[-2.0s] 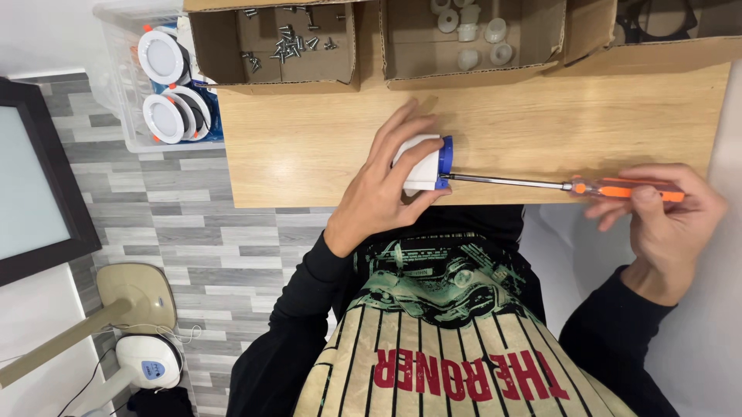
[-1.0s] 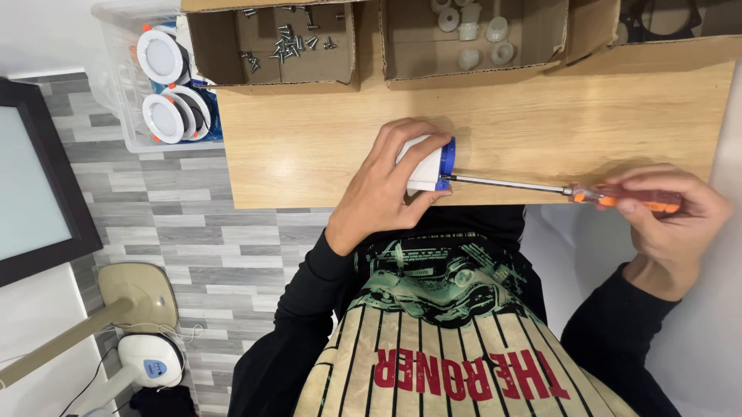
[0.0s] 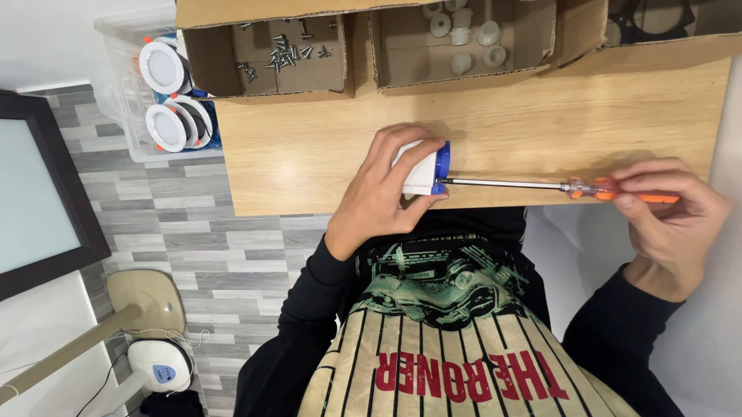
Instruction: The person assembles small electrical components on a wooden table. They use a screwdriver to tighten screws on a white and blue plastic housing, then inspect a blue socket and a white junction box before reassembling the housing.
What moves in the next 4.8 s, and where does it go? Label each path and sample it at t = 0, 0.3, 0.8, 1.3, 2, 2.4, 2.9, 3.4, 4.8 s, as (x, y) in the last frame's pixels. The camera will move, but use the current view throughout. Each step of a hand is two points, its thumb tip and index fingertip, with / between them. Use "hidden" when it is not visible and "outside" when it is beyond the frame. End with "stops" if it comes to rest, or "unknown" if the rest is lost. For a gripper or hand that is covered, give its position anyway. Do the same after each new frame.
right hand: (614, 195)/(628, 185) (609, 197)/(616, 182) (611, 197)/(623, 183) (617, 180)/(623, 158) (626, 182)/(613, 178) (610, 205)/(630, 191) (614, 196)/(622, 176) (620, 199)/(623, 172) (603, 211)/(626, 206)

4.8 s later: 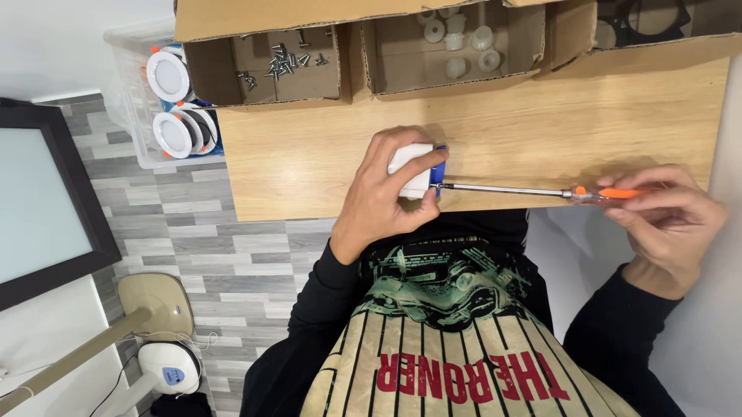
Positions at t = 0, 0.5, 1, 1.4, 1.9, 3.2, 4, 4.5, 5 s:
orange-handled screwdriver: (565, 193) (572, 195) (597, 186) (592, 183) (593, 189) (582, 190) (571, 197) stops
white and blue plastic housing: (416, 170) (418, 168) (421, 171) (420, 170) (424, 170) (429, 165) stops
left hand: (434, 183)/(443, 155) (440, 193)/(435, 184) (291, 77)/(279, 93) (445, 192)/(427, 143) (458, 197)/(436, 146) (452, 185)/(451, 168) (447, 186)/(460, 170) stops
right hand: (602, 211)/(625, 206) (620, 212)/(644, 210) (668, 212)/(679, 201) (661, 207)/(681, 185) (683, 205)/(683, 185) (661, 200)/(664, 184) (627, 190)/(622, 205) (612, 217)/(640, 197) (622, 199)/(629, 176)

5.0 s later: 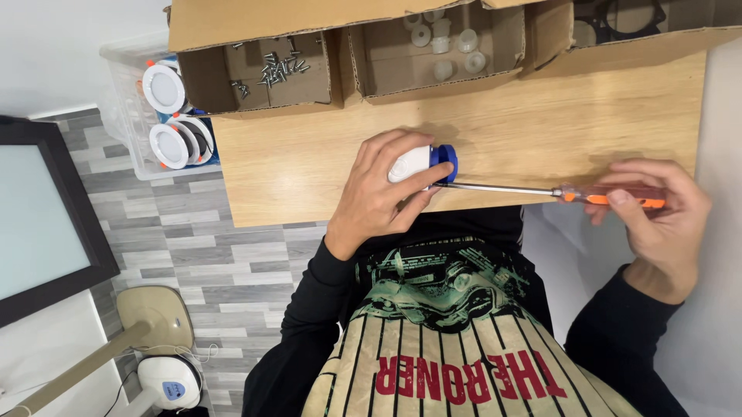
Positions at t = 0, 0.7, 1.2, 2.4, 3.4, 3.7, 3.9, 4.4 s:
right hand: (610, 192)/(616, 170) (619, 186)/(603, 181) (597, 213)/(617, 187) (609, 199)/(609, 180) (608, 204)/(627, 185) (603, 211)/(612, 164) (616, 185)/(605, 176) (607, 201)/(619, 176)

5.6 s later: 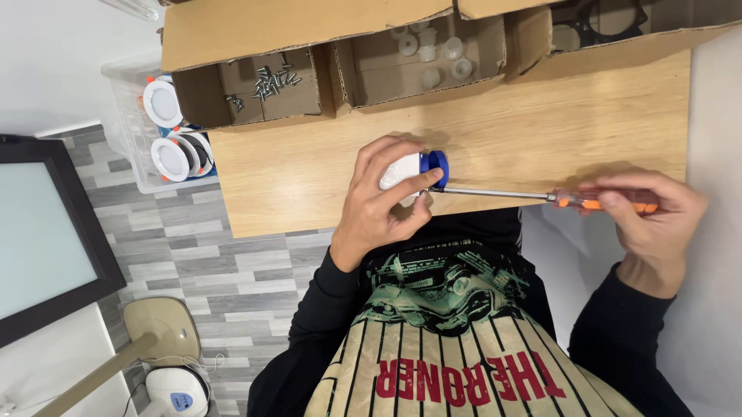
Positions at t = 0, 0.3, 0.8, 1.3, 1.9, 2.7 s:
orange-handled screwdriver: (551, 197) (550, 194) (556, 194) (570, 198) (569, 207) (580, 197)
left hand: (424, 188)/(439, 172) (430, 185)/(442, 175) (434, 184)/(442, 174) (420, 186)/(414, 181) (329, 143)/(311, 149) (441, 204)/(422, 181)
right hand: (599, 192)/(604, 182) (593, 212)/(611, 194) (598, 219)/(615, 210) (612, 219)/(630, 215) (611, 226)/(631, 214) (655, 203)/(666, 193)

